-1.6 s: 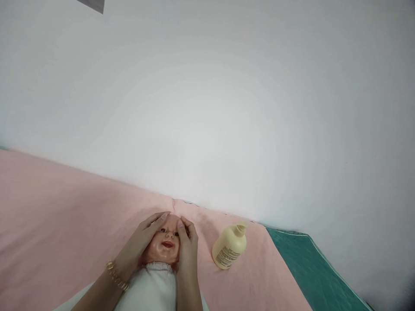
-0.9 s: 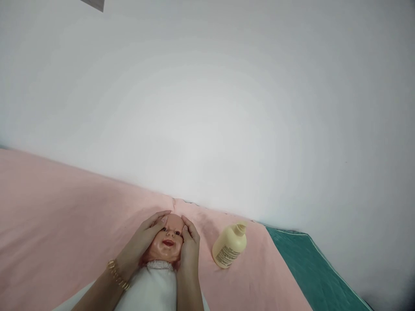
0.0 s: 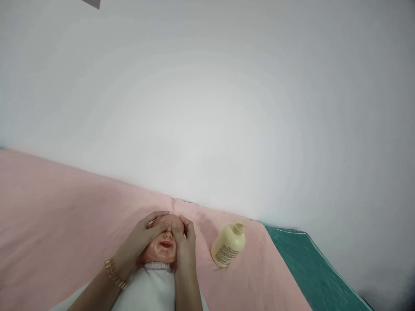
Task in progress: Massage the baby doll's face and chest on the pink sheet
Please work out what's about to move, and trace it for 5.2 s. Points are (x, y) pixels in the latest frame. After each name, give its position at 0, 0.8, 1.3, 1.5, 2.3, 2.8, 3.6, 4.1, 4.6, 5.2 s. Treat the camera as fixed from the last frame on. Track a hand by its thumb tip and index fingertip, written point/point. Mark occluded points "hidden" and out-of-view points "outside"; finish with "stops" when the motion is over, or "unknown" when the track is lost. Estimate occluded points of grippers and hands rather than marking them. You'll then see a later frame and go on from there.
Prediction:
baby doll in white outfit: (152, 289) (152, 288) (154, 281) (154, 283) (149, 310) (150, 300) (151, 295) (147, 300) stops
left hand: (170, 219)/(168, 213) (164, 218)/(166, 215) (168, 220)/(167, 213) (167, 217)/(168, 214) (158, 241)/(158, 223) (159, 247)/(153, 223) (150, 237)/(150, 221) (164, 247)/(157, 222) (153, 238)/(151, 219) (164, 247)/(161, 220)
right hand: (175, 223)/(179, 217) (182, 223)/(181, 216) (177, 224)/(179, 217) (179, 222)/(179, 217) (179, 248)/(185, 229) (168, 254)/(185, 229) (186, 243)/(184, 229) (169, 250)/(185, 228) (181, 244)/(185, 228) (170, 249)/(185, 228)

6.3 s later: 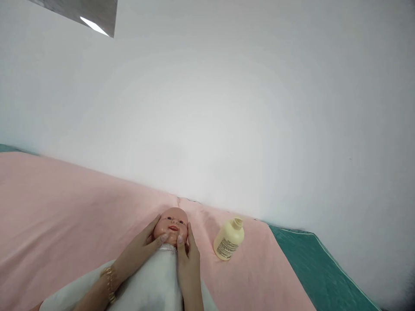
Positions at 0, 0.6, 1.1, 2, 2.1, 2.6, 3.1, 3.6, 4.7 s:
baby doll in white outfit: (156, 282) (158, 282) (153, 301) (153, 298) (153, 300) (153, 300) (153, 299) (152, 300) (148, 299)
left hand: (165, 229)/(160, 214) (166, 230)/(160, 214) (163, 225)/(161, 213) (159, 224)/(161, 214) (160, 224)/(161, 214) (169, 233)/(163, 213) (162, 226)/(159, 213) (164, 227)/(160, 212) (158, 223)/(160, 215)
right hand: (182, 232)/(188, 221) (182, 233)/(190, 221) (184, 232)/(189, 221) (188, 232)/(189, 221) (187, 232)/(189, 221) (173, 238)/(189, 221) (186, 232)/(189, 221) (176, 235)/(189, 221) (186, 233)/(188, 222)

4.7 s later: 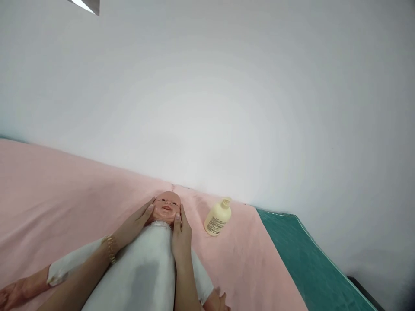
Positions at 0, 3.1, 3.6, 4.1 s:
baby doll in white outfit: (147, 268) (153, 228) stops

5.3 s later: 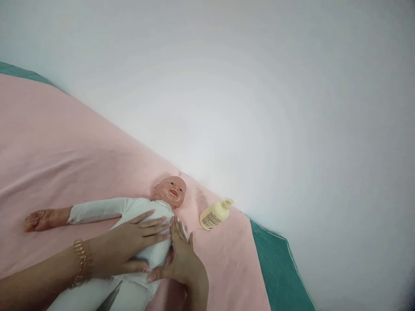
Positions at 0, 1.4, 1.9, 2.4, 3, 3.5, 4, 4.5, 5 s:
baby doll in white outfit: (149, 246) (147, 241) (148, 239) (145, 242) (142, 233) (142, 239) (144, 239) (144, 241) (145, 228)
left hand: (148, 269)/(172, 236) (148, 213)/(161, 205) (144, 284)/(172, 247) (153, 222)/(154, 200) (138, 201)/(143, 192) (147, 206)/(155, 193) (142, 286)/(162, 269) (150, 230)/(157, 203) (129, 208)/(139, 205)
right hand: (143, 280)/(175, 217) (149, 247)/(175, 215) (145, 277)/(177, 218) (153, 254)/(176, 216) (92, 277)/(87, 255) (135, 259)/(162, 212) (163, 227)/(177, 203) (148, 275)/(177, 219) (90, 302)/(99, 250)

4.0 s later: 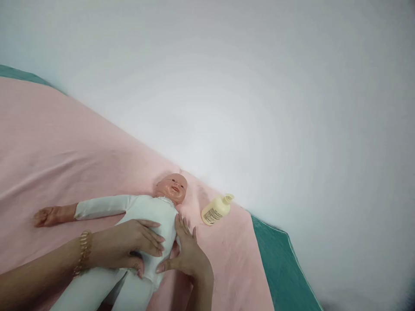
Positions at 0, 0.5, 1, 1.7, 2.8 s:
baby doll in white outfit: (148, 235) (148, 237) (149, 226) (145, 236) (146, 236)
left hand: (148, 277)/(167, 262) (153, 225)/(160, 200) (133, 205)/(143, 203) (145, 199)/(150, 196) (157, 226)/(169, 209)
right hand: (167, 222)/(179, 200) (153, 267)/(179, 215) (100, 291)/(107, 244) (151, 267)/(179, 215) (159, 263)/(180, 215)

